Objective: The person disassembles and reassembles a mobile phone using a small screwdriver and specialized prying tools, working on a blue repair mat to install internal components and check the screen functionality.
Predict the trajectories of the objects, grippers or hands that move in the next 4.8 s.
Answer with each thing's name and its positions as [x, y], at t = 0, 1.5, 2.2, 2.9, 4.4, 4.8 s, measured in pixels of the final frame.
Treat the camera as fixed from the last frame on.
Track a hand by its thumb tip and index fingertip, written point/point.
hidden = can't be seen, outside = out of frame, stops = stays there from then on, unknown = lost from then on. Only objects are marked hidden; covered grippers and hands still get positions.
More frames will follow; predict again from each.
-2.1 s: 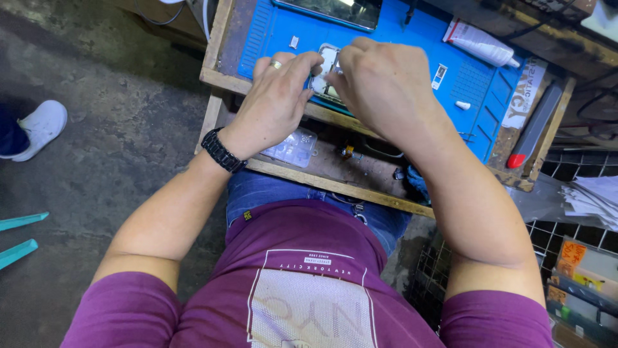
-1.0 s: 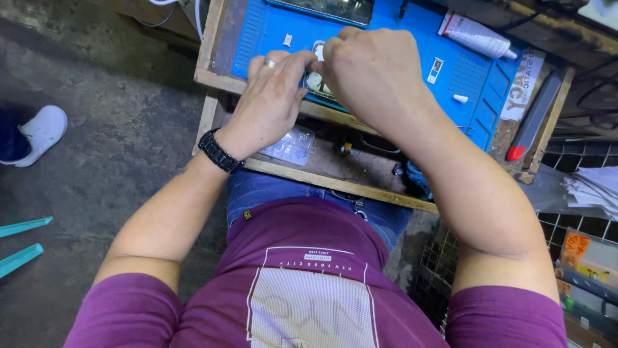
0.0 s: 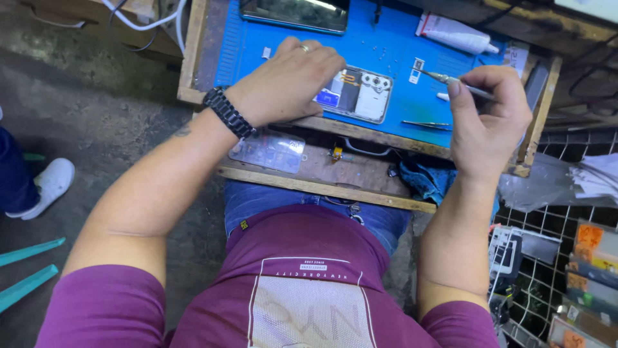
green smartphone with back cover removed: [343, 91] [370, 61] [370, 38] [365, 42] [363, 48] [365, 50]
small silver screwdriver: [456, 83] [405, 126] [484, 96] hidden [417, 89] [422, 89]
left hand: [318, 111]/[339, 70] [329, 46]/[385, 69] [324, 30]/[382, 39] [317, 36]/[374, 45] [319, 38]/[371, 48] [320, 38]/[375, 50]
right hand: [453, 81]/[467, 83] [405, 68]/[404, 66] [464, 94]/[484, 64] [471, 103]/[483, 87] [385, 84]/[409, 32] [391, 86]/[411, 30]

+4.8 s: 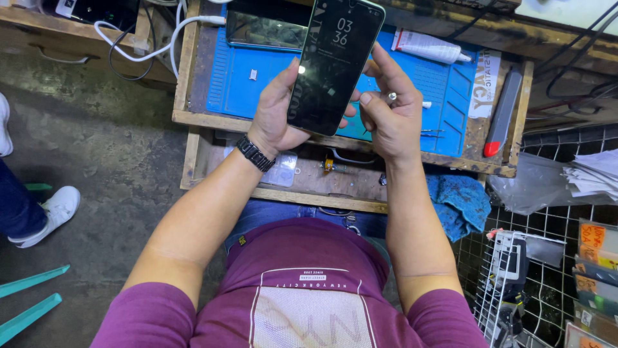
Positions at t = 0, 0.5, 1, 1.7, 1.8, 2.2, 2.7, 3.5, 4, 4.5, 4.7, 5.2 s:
green smartphone with back cover removed: [334, 66] [336, 66] [337, 64] [338, 63] [338, 63] [332, 59] [356, 60] [333, 60] [327, 66] stops
small silver screwdriver: [392, 98] [392, 100] [384, 102] [385, 103] [385, 103] hidden hidden hidden hidden [379, 157] [372, 161] [429, 141]
left hand: [292, 59]/[344, 65] [293, 60]/[341, 62] [292, 58]/[343, 66] [292, 59]/[344, 64] [293, 55]/[344, 69] [289, 55]/[332, 59] [317, 58]/[361, 70] [285, 56]/[341, 62] [284, 57]/[339, 65] stops
right hand: [363, 97]/[376, 45] [364, 100]/[378, 48] [358, 102]/[376, 50] [361, 100]/[381, 47] [363, 100]/[381, 49] [344, 127]/[327, 94] [313, 159]/[296, 120] [351, 157]/[355, 126] [351, 280]/[347, 258] [370, 140]/[367, 121] [364, 141]/[360, 122] [421, 124]/[422, 108]

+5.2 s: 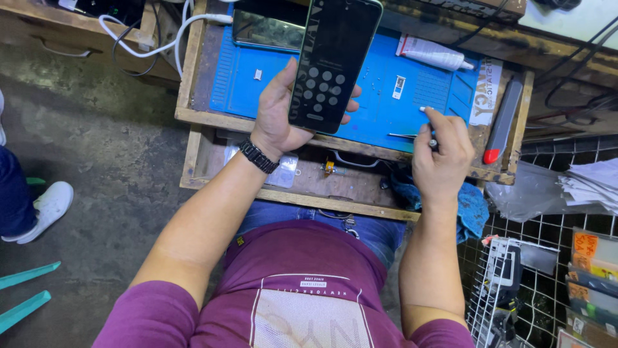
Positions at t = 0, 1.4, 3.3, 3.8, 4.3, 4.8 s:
green smartphone with back cover removed: [334, 63] [341, 70] [331, 74] [331, 81] [340, 67] [344, 68]
small silver screwdriver: [433, 143] [393, 114] outside [422, 242] [444, 139] [436, 117]
right hand: [425, 125]/[427, 108] [371, 102]/[384, 52] outside [526, 321]/[539, 327] [415, 116]/[425, 99] [407, 93]/[416, 74]

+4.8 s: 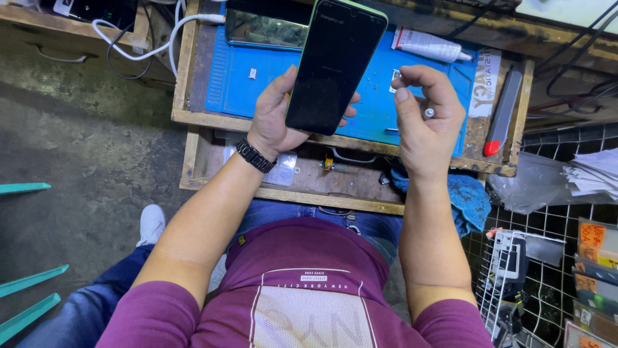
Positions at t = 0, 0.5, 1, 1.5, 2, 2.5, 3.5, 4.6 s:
green smartphone with back cover removed: [335, 68] [334, 66] [337, 68] [364, 78] [367, 84] [271, 74] [318, 145] [314, 155]
small silver screwdriver: [429, 113] [420, 111] [421, 111] [424, 106] [424, 106] [437, 94] [416, 84] [384, 119]
SIM card tray: [395, 80] [395, 80] [395, 80] [395, 80] [395, 80] [395, 80] [385, 79] [345, 118]
left hand: [287, 66]/[343, 67] [287, 63]/[341, 65] [289, 65]/[346, 70] [337, 107]/[348, 86] [340, 111]/[349, 87] [236, 99]/[262, 79] [310, 137]/[312, 153] [307, 135]/[323, 147]
right hand: [399, 90]/[407, 71] [391, 91]/[398, 70] [392, 90]/[400, 69] [395, 89]/[419, 43] [395, 91]/[417, 43] [419, 88]/[421, 80] [385, 91]/[401, 71] [358, 125]/[355, 118]

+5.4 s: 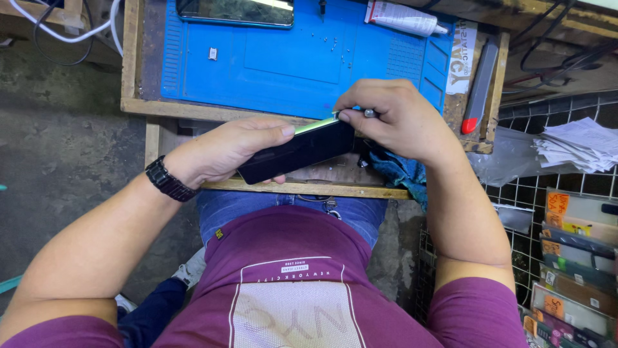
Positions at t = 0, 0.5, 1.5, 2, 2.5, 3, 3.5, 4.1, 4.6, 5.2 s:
green smartphone with back cover removed: [297, 150] [296, 155] [302, 150] [299, 149] [298, 152] [307, 65] [311, 21] stops
small silver screwdriver: [368, 113] [364, 112] [380, 122] [370, 119] [371, 133] [433, 77] [369, 102] hidden hidden hidden
left hand: [289, 128]/[303, 147] [290, 129]/[298, 150] [283, 126]/[297, 148] [287, 135]/[297, 151] [277, 130]/[296, 145] [254, 58]/[310, 70] [260, 26]/[319, 25] [263, 30]/[320, 27] stops
right hand: [344, 116]/[339, 108] [340, 117]/[341, 112] [349, 127]/[343, 111] [341, 120]/[344, 115] [343, 141]/[337, 117] [393, 69]/[393, 48] [343, 85]/[347, 65] [318, 117]/[312, 88] [348, 105]/[348, 83] [311, 128]/[298, 102]

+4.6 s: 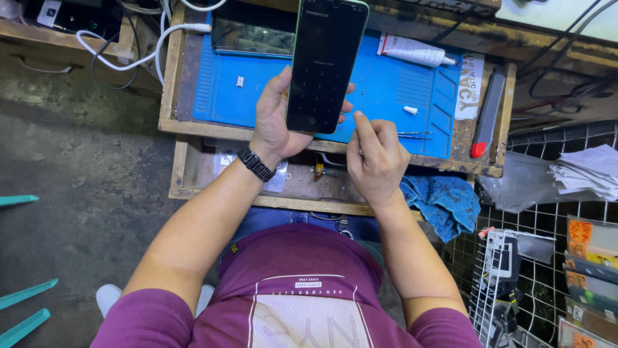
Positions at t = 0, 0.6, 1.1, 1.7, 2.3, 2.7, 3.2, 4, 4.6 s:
green smartphone with back cover removed: [325, 66] [325, 67] [322, 68] [304, 106] [297, 107] stops
small silver screwdriver: hidden hidden [430, 134] [381, 89] [371, 81] [351, 72] [357, 76] [385, 97] [383, 78]
left hand: [283, 66]/[334, 65] [282, 68]/[334, 67] [280, 76]/[318, 64] [296, 135]/[302, 84] [283, 106]/[284, 65] [309, 83]/[308, 76] [301, 69]/[302, 74] [331, 115]/[336, 118] [355, 98]/[354, 94]
right hand: [357, 131]/[357, 112] [323, 151]/[312, 128] [418, 117]/[425, 89] [369, 88]/[370, 83] [360, 80]/[363, 79] [321, 72]/[322, 76] [357, 61]/[362, 37] [399, 88]/[419, 76] [387, 71]/[396, 57]

